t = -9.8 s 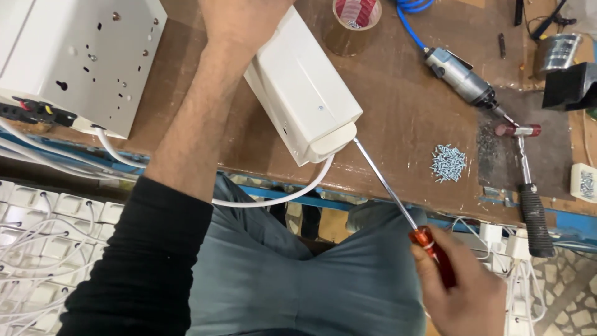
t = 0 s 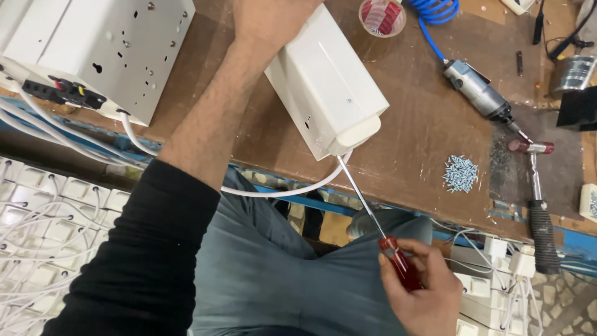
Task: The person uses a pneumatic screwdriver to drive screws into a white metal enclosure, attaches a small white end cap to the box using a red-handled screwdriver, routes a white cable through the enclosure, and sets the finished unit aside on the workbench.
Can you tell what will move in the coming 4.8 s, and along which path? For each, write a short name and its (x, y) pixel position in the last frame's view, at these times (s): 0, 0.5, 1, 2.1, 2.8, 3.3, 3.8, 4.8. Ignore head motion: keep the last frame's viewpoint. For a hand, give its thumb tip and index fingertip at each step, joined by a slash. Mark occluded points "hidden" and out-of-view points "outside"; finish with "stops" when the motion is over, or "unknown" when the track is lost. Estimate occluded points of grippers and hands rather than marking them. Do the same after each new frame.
white metal enclosure with cable: hidden hidden hidden (310, 70) (299, 70) (330, 176) outside (461, 301)
red-handled screwdriver: (384, 238) (383, 230) (379, 229) (407, 114) stops
right hand: (384, 256)/(400, 241) (399, 238)/(387, 238) (402, 233)/(387, 240) (353, 121)/(331, 137) (338, 144)/(323, 147) (304, 232)/(302, 221) outside outside

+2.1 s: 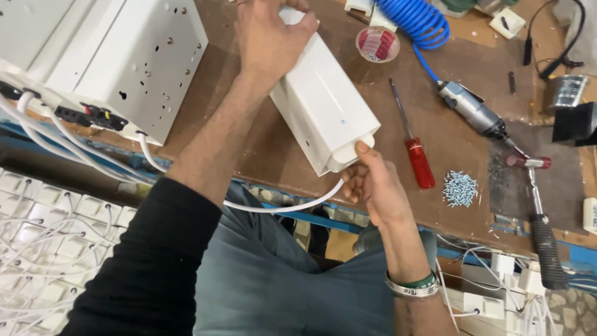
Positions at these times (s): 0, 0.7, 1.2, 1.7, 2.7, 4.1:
white metal enclosure with cable: (322, 98) (314, 97) (323, 184) outside (475, 323) hidden
left hand: (308, 20)/(299, 11) (302, 19)/outside (431, 125)/(427, 106) (560, 322)/(551, 302) (371, 273)/(376, 262) (41, 139)/outside
right hand: (362, 143)/(342, 158) (348, 165)/(334, 168) (318, 247)/(317, 238) outside outside unknown

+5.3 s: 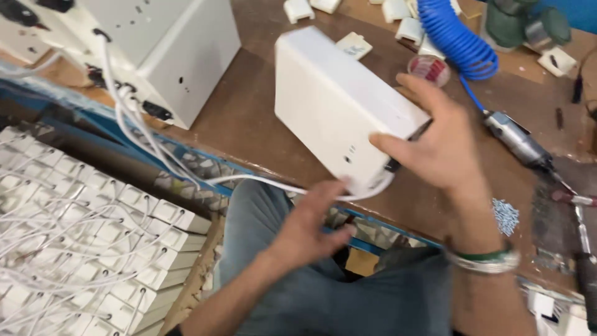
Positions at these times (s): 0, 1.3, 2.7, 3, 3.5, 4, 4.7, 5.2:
white metal enclosure with cable: (343, 112) (401, 154) (394, 157) (390, 157) (395, 157) (402, 150) (396, 151) (396, 151)
red-headed mallet with black grip: (585, 252) (585, 252) (491, 237) (499, 237) outside outside stops
silver pneumatic screwdriver with blue hose: (518, 142) (518, 142) (518, 142) (518, 142) (518, 142) (536, 138) outside outside
left hand: (349, 230)/(344, 178) (437, 203)/(414, 132) (433, 201)/(409, 131) (430, 201)/(408, 129) (439, 202)/(416, 137) (444, 194)/(435, 136) (492, 232)/(491, 229) (484, 222)/(483, 223)
right hand: (378, 139)/(405, 79) (515, 173)/(486, 161) (461, 240)/(464, 240) (464, 243)/(470, 241) outside (516, 145)/(546, 134) outside outside

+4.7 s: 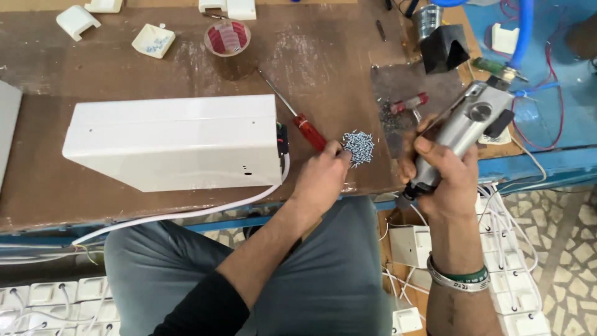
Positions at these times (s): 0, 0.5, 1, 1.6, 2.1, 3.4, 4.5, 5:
silver pneumatic screwdriver with blue hose: (459, 135) (481, 158) (391, 203) (295, 244) (397, 208) outside hidden hidden
small silver screw: hidden hidden hidden hidden hidden hidden (275, 243) (242, 156)
left hand: (344, 166)/(344, 163) (338, 159)/(339, 159) (314, 191)/(319, 196) (315, 211)/(324, 207) (350, 168)/(343, 166) (282, 243)/(291, 239) (283, 243)/(289, 230) (264, 156)/(263, 146)
right hand: (419, 147)/(421, 132) (409, 166)/(413, 146) (406, 180)/(412, 160) (410, 192)/(423, 175) (424, 193)/(437, 175) (360, 201)/(374, 182) (350, 195)/(356, 169) (265, 44)/(276, 4)

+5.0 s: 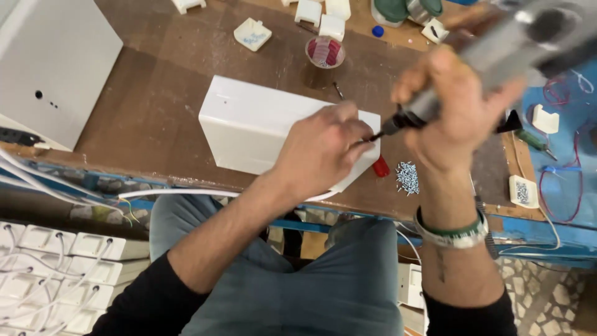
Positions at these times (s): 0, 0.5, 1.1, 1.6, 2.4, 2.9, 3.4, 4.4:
silver pneumatic screwdriver with blue hose: (490, 61) (453, 43) (439, 42) (438, 40) (432, 42) (434, 43) (502, 72) (366, 136)
small silver screw: (366, 141) (363, 129) (359, 127) (359, 127) (362, 128) (364, 129) (364, 129) hidden
left hand: (364, 149)/(366, 140) (354, 140)/(358, 130) (360, 136)/(354, 128) (361, 136)/(354, 128) (347, 136)/(356, 129) (347, 134)/(357, 121) (241, 259)/(252, 252) (244, 202)/(259, 188)
right hand: (450, 58)/(463, 33) (415, 40)/(420, 26) (404, 45)/(406, 29) (390, 57)/(391, 38) (377, 70)/(383, 56) (379, 69)/(386, 58) (505, 42)/(495, 37) (329, 133)/(335, 103)

